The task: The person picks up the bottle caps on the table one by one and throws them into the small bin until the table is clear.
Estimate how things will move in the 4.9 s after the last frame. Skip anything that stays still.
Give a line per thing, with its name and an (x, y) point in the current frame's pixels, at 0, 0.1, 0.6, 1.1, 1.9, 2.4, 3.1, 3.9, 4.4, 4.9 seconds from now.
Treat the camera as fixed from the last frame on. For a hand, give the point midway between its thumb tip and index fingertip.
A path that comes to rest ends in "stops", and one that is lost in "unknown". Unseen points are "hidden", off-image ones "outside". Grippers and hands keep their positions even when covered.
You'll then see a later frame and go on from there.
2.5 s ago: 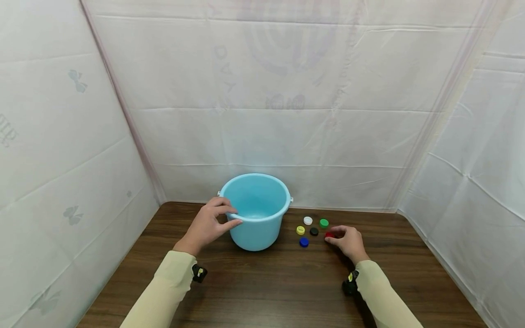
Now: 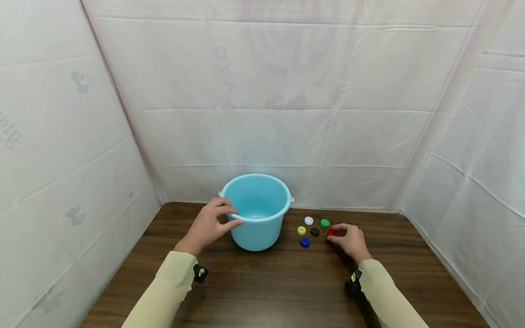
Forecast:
red bottle cap: (332, 233) (332, 232) (330, 231) (326, 227) (320, 220) (316, 216) (309, 209) (296, 199) (287, 194) (282, 193)
right hand: (324, 235) (324, 234) (321, 233) (317, 228) (312, 223) (306, 218) (300, 211) (286, 201) (277, 196) (272, 195)

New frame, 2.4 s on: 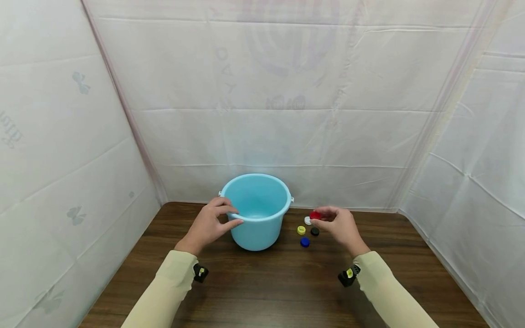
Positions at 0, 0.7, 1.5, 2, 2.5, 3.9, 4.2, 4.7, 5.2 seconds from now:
red bottle cap: (316, 216) (309, 209) (296, 198) (287, 194) (282, 193) (276, 190) (271, 213) hidden hidden
right hand: (306, 218) (300, 211) (286, 201) (277, 196) (272, 195) (267, 192) (267, 189) (272, 189) (279, 189)

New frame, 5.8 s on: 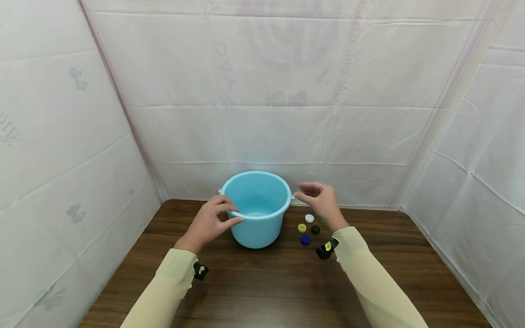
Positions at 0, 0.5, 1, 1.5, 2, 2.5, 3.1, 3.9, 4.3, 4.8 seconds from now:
right hand: (290, 191) (296, 200) (296, 214) (298, 224) (299, 233) (299, 237) (298, 238) stops

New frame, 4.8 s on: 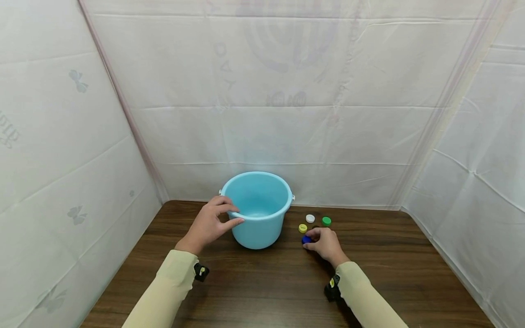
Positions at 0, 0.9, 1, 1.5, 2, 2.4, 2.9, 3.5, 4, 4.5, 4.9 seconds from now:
blue bottle cap: (306, 240) (306, 239) (306, 238) (308, 234) (308, 229) (308, 223) (306, 212) (304, 200) (299, 194) (293, 191) (289, 189)
right hand: (299, 242) (298, 241) (299, 240) (300, 235) (301, 231) (299, 225) (297, 214) (295, 202) (290, 196) (284, 193) (280, 191)

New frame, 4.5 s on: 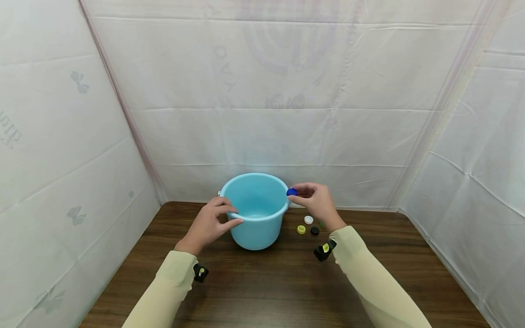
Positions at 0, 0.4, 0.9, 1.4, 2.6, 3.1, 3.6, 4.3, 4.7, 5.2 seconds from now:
blue bottle cap: (292, 192) (288, 190) (281, 190) (277, 190) (272, 189) (263, 214) hidden hidden hidden hidden
right hand: (283, 194) (279, 192) (273, 191) (269, 191) (263, 191) (264, 189) (269, 187) (282, 189) (291, 193) (297, 200)

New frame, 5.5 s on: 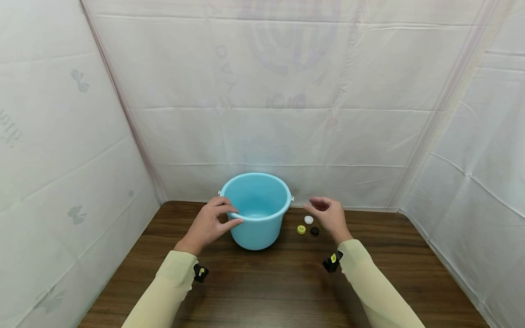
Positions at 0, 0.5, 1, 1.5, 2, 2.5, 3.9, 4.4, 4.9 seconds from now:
right hand: (300, 204) (305, 212) (308, 219) (308, 225) (308, 228) stops

